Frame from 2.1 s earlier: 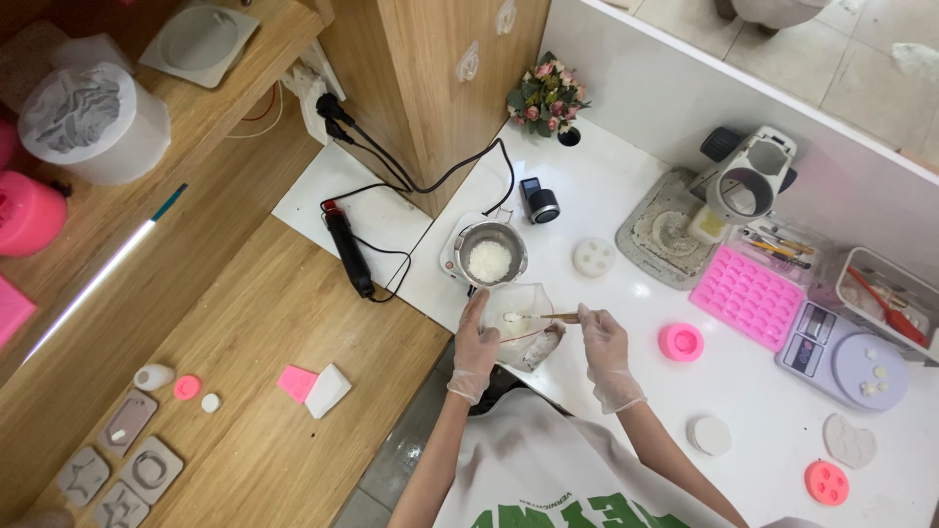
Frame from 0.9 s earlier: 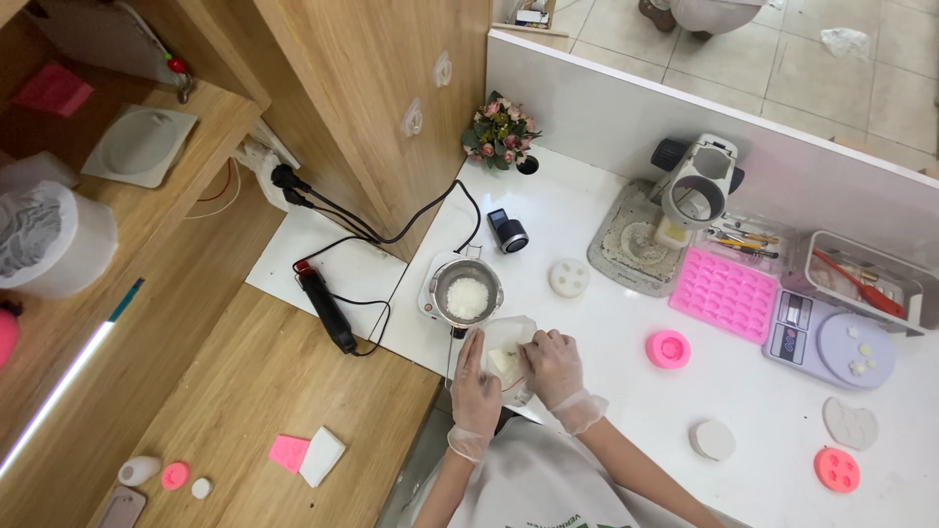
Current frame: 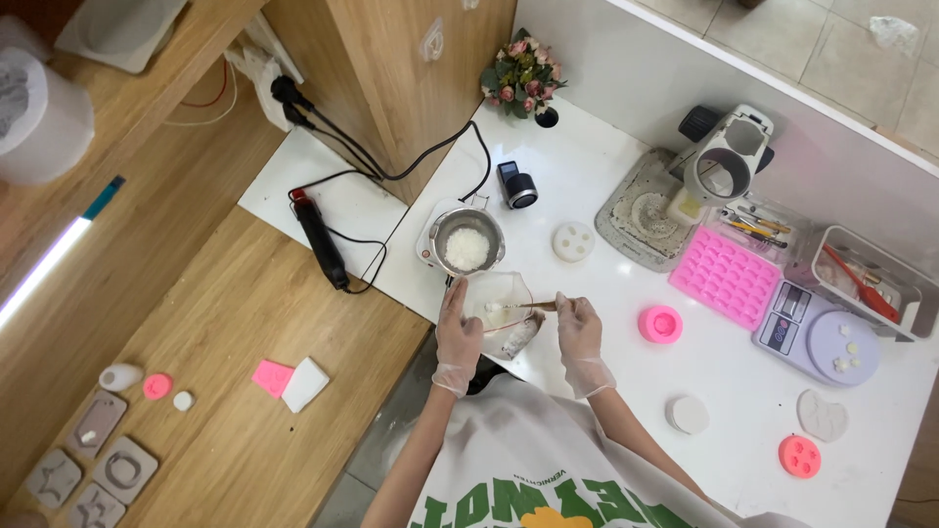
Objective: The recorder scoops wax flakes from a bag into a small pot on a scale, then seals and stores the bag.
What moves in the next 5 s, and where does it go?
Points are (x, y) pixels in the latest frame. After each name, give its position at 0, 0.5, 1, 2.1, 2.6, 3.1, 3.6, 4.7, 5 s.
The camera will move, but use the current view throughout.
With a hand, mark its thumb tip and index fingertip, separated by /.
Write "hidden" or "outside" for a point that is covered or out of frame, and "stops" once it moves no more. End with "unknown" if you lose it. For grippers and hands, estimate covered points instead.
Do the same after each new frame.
small gold-handled spoon: (533, 305) (536, 287) (509, 246) (520, 313) (538, 304) (536, 270) (507, 256) (537, 312) (542, 311)
right hand: (561, 292)/(557, 310) (567, 271)/(563, 288) (504, 243)/(509, 247) (529, 304)/(529, 317) (570, 288)/(567, 304) (572, 257)/(569, 274) (512, 258)/(514, 260) (566, 299)/(564, 313) (573, 299)/(571, 313)

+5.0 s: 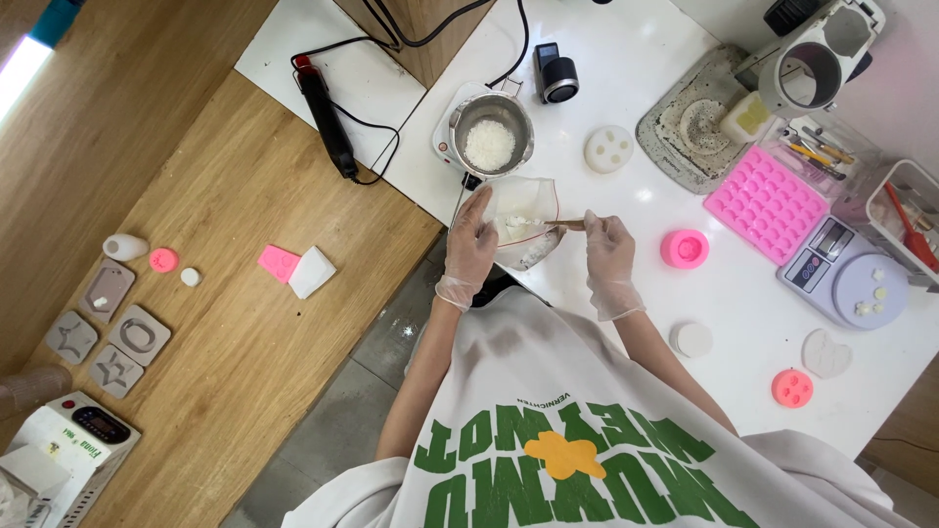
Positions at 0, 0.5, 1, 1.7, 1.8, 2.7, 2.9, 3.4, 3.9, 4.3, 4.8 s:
small gold-handled spoon: (556, 223) (564, 182) (521, 133) (534, 217) (538, 219) (557, 179) (552, 129) (555, 198) (539, 219) (561, 222) (561, 177)
right hand: (591, 211)/(587, 227) (607, 166)/(599, 187) (520, 135)/(526, 140) (548, 209)/(551, 221) (559, 212)/(556, 224) (599, 166)/(591, 183) (588, 116)/(577, 134) (569, 191)/(576, 203) (564, 216)/(560, 226) (596, 217)/(587, 228) (601, 169)/(591, 187)

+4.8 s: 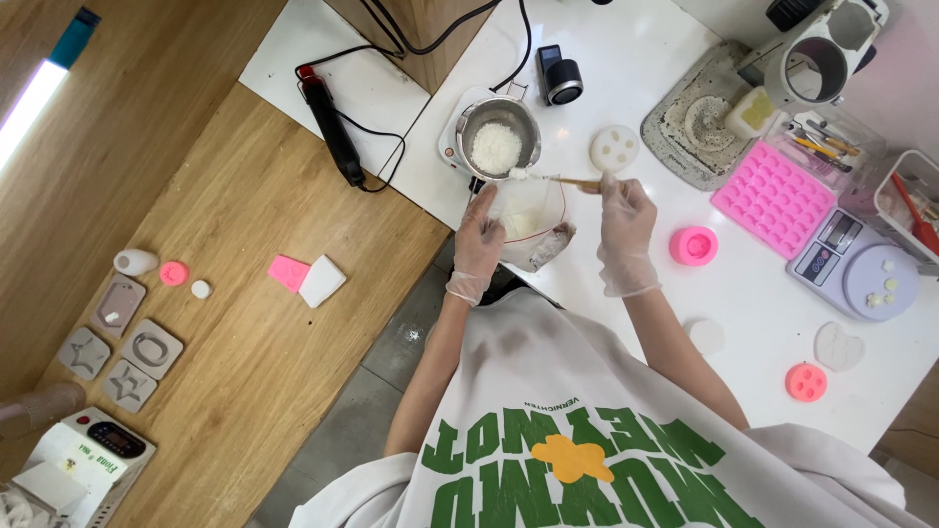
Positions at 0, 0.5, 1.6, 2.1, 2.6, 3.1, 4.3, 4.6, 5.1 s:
small gold-handled spoon: (565, 180) (534, 158) (545, 223) (543, 220) (550, 180) (534, 156) (565, 216) (564, 214) (558, 134)
right hand: (605, 172)/(596, 190) (543, 164)/(551, 170) (571, 216)/(566, 231) (571, 211)/(568, 226) (589, 170)/(584, 189) (544, 157)/(549, 163) (602, 206)/(590, 233) (602, 202)/(592, 227) (581, 126)/(582, 154)

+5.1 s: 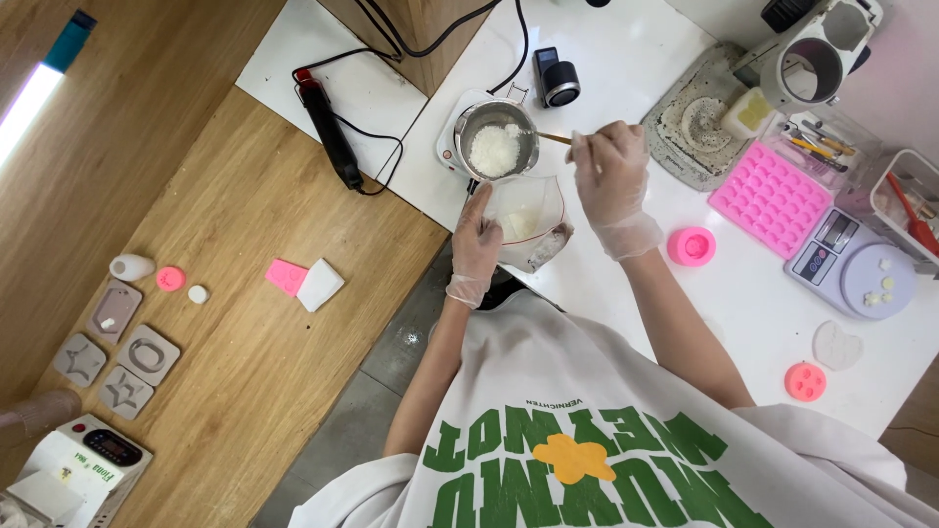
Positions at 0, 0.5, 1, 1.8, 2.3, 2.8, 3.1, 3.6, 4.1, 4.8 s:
small gold-handled spoon: (552, 138) (560, 221) (547, 220) (565, 218) (554, 147) (565, 229) (546, 231) (562, 230) (562, 208) (553, 185)
left hand: (496, 228)/(493, 186) (506, 228)/(505, 183) (518, 227)/(519, 184) (501, 227)/(493, 184) (501, 230)/(496, 189) (509, 230)/(507, 185) (525, 235)/(533, 190) (500, 230)/(503, 188) (494, 235)/(492, 196) (498, 236)/(496, 196)
right hand: (575, 129)/(576, 157) (577, 213)/(588, 224) (567, 216)/(565, 235) (605, 209)/(596, 237) (569, 145)/(579, 170) (579, 224)/(593, 238) (557, 225)/(563, 236) (597, 222)/(589, 250) (602, 201)/(596, 228) (575, 187)/(587, 212)

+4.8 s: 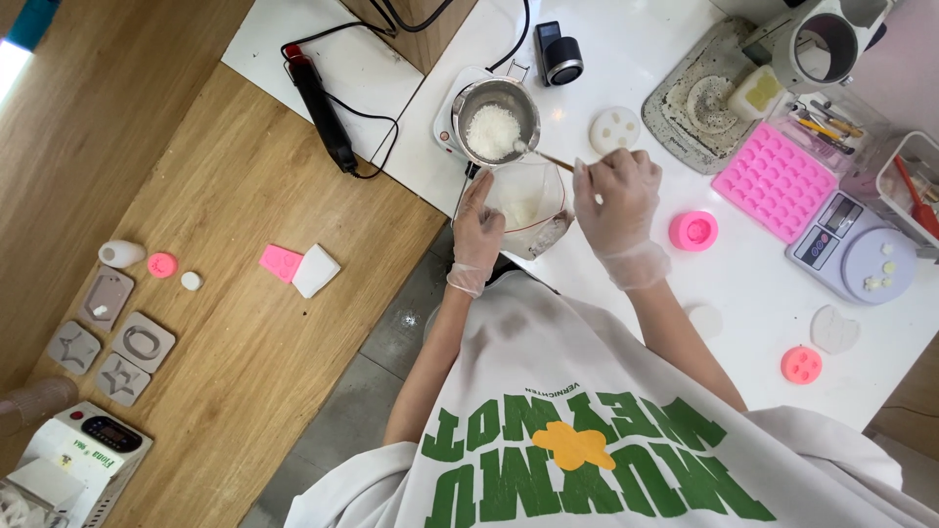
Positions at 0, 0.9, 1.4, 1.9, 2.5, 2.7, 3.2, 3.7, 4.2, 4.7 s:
small gold-handled spoon: (555, 160) (552, 204) (567, 203) (556, 133) (563, 204) (535, 202) (550, 199) (558, 202) (550, 137) (540, 143)
left hand: (497, 215)/(494, 172) (504, 211)/(508, 163) (493, 206)/(492, 162) (496, 209)/(494, 167) (506, 211)/(505, 161) (517, 210)/(523, 162) (512, 204)/(517, 157) (491, 208)/(489, 162) (489, 212)/(486, 171) (489, 213)/(486, 169)
right hand: (578, 162)/(590, 188) (578, 195)/(573, 218) (604, 192)/(600, 221) (599, 138)/(593, 132) (580, 205)/(593, 223) (548, 200)/(555, 212) (573, 195)/(569, 218) (596, 191)/(594, 221) (599, 129)/(586, 163) (561, 140)/(571, 166)

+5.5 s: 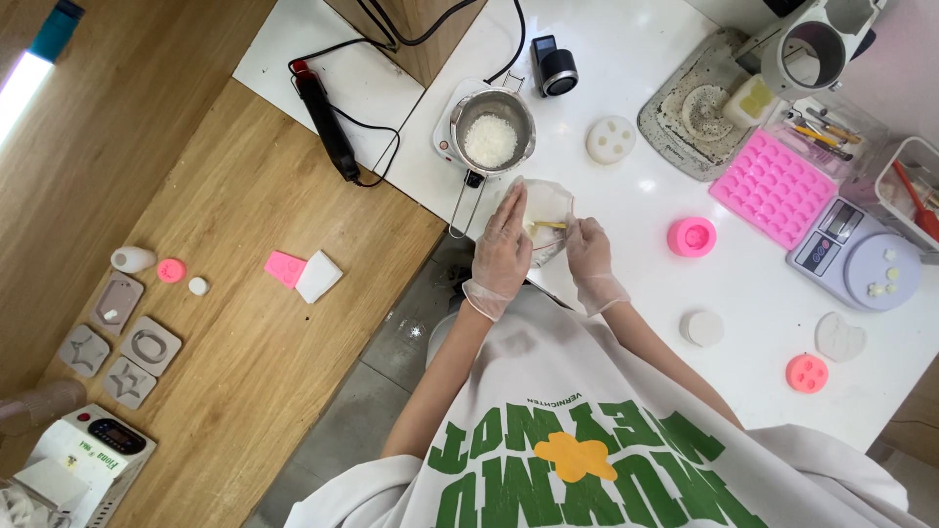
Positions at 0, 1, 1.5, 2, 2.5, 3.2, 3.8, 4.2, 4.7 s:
small gold-handled spoon: (550, 224) (573, 204) (539, 157) (554, 155) (594, 221) (581, 215) (580, 218) (582, 219) (565, 221)
left hand: (520, 232)/(529, 187) (495, 230)/(493, 189) (503, 232)/(501, 192) (449, 208)/(450, 188) (492, 195)/(482, 182) (503, 185)/(487, 185) (500, 190)/(483, 182) (496, 191)/(480, 176) (439, 210)/(436, 212)
right hand: (572, 221)/(566, 237) (614, 195)/(610, 224) (536, 149)/(554, 167) (596, 148)/(587, 174) (625, 217)/(627, 246) (597, 212)/(606, 240) (599, 215)/(607, 242) (599, 215)/(607, 241) (577, 214)/(590, 234)

